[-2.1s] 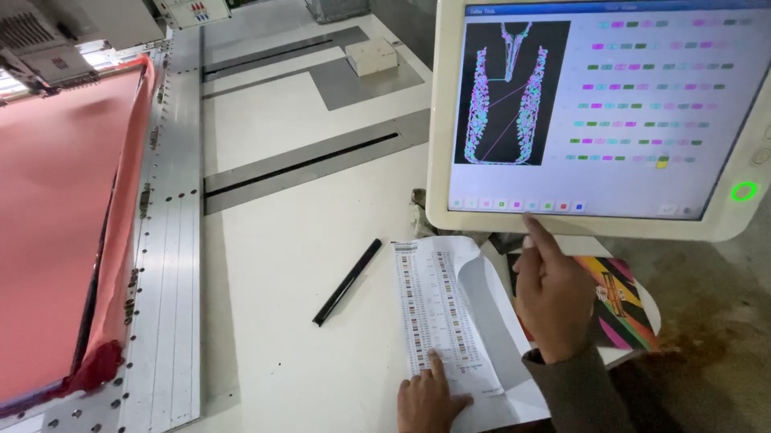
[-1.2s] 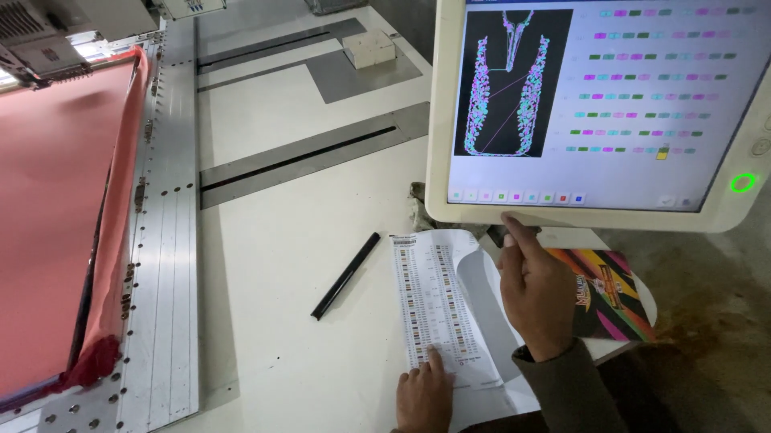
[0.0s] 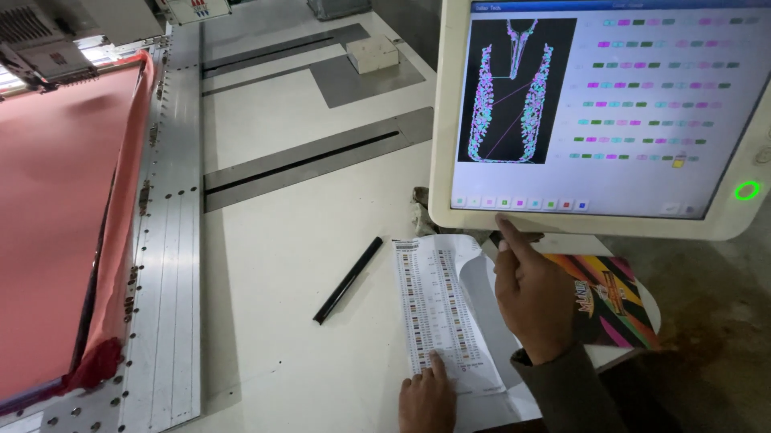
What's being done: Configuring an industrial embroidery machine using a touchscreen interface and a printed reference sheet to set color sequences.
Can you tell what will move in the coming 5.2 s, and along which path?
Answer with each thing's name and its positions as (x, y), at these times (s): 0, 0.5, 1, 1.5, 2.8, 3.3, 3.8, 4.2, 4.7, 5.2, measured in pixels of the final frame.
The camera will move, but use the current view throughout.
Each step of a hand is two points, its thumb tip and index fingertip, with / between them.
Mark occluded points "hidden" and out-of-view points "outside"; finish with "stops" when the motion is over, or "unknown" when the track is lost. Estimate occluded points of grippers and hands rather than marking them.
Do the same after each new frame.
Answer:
left hand: (450, 382)/(434, 354) (451, 393)/(435, 355) (451, 389)/(435, 357) (451, 385)/(435, 357) (449, 388)/(436, 360) (457, 386)/(437, 362) stops
right hand: (505, 247)/(502, 220) (503, 248)/(500, 221) (503, 248)/(500, 221) (468, 244)/(465, 210) (494, 251)/(492, 217) (492, 251)/(493, 219) (497, 258)/(494, 219) (490, 261)/(494, 220) (513, 250)/(524, 217) (511, 250)/(524, 221)

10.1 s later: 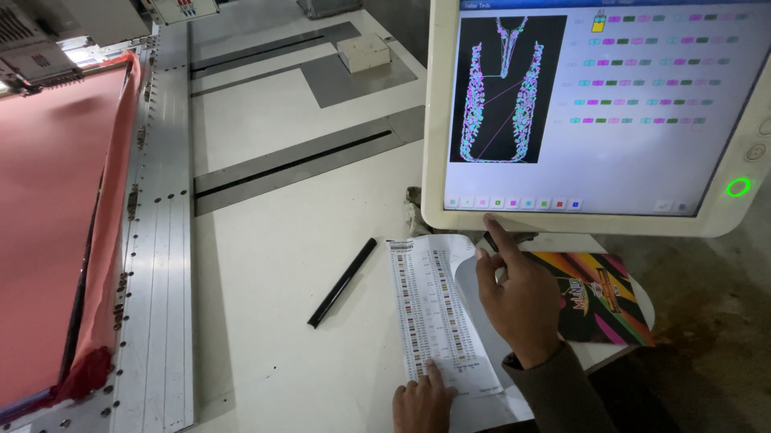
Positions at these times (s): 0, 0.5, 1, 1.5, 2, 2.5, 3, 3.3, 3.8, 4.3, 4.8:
right hand: (482, 254)/(490, 220) (521, 239)/(533, 210) (523, 238)/(536, 208) (481, 244)/(487, 211) (476, 254)/(485, 219) (476, 258)/(488, 219) (476, 259)/(488, 217) (475, 258)/(487, 218) (455, 242)/(456, 209) (475, 256)/(481, 221) (481, 267)/(486, 224)

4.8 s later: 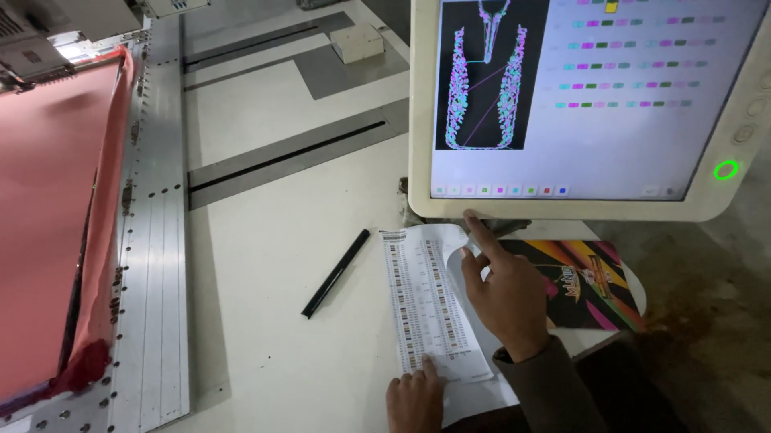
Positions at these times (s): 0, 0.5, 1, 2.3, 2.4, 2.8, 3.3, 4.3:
right hand: (467, 254)/(471, 212) (464, 257)/(475, 215) (464, 258)/(472, 218) (467, 260)/(474, 217) (467, 260)/(474, 217) (466, 259)/(474, 216) (508, 238)/(518, 213) (471, 253)/(491, 205)

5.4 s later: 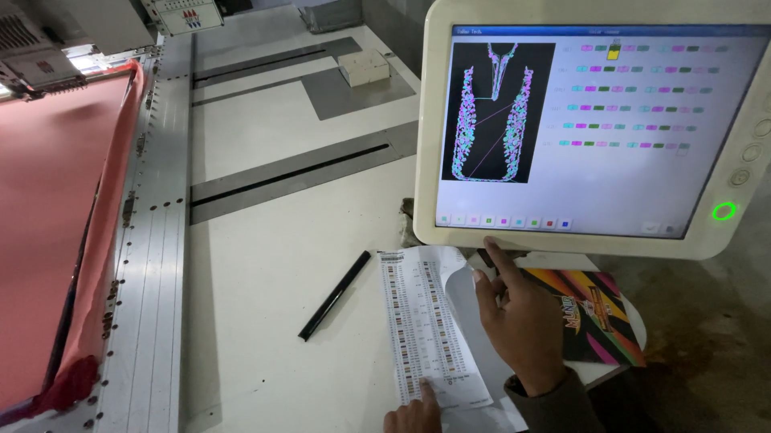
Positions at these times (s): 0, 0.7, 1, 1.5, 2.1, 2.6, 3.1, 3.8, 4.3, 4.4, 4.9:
left hand: (445, 422)/(429, 382) (445, 417)/(427, 382) (444, 418)/(427, 382) (443, 418)/(427, 382) (440, 407)/(426, 384) (432, 411)/(424, 383) stops
right hand: (476, 278)/(491, 240) (477, 278)/(490, 239) (506, 269)/(501, 254) (500, 267)/(505, 246) (502, 265)/(510, 240) (498, 265)/(509, 240) (487, 265)/(495, 236) (480, 270)/(489, 239) (514, 267)/(511, 250) (524, 264)/(524, 246) (478, 278)/(483, 250)

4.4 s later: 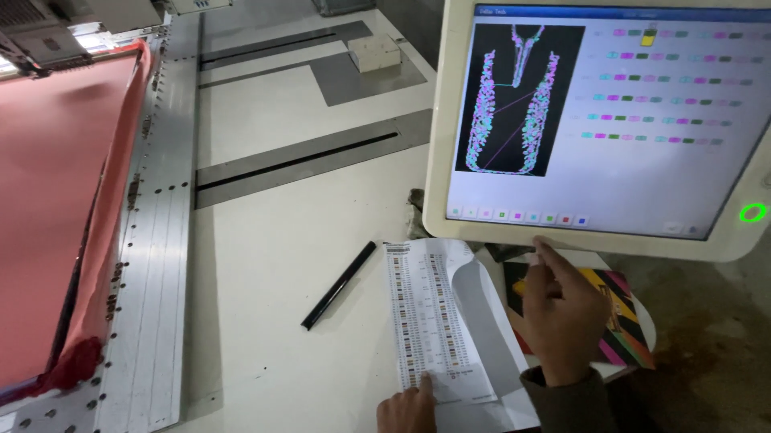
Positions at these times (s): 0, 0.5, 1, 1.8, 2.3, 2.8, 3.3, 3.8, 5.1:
left hand: (433, 406)/(426, 374) (435, 407)/(425, 375) (438, 410)/(426, 374) (437, 414)/(426, 372) (438, 411)/(427, 375) (434, 415)/(425, 370) (437, 406)/(426, 375) (437, 419)/(424, 376) (437, 424)/(425, 375)
right hand: (537, 261)/(538, 243) (489, 274)/(495, 245) (497, 272)/(511, 241) (504, 270)/(516, 240) (502, 272)/(516, 241) (501, 274)/(515, 240) (503, 274)/(517, 240) (504, 275)/(517, 241) (487, 274)/(502, 235)

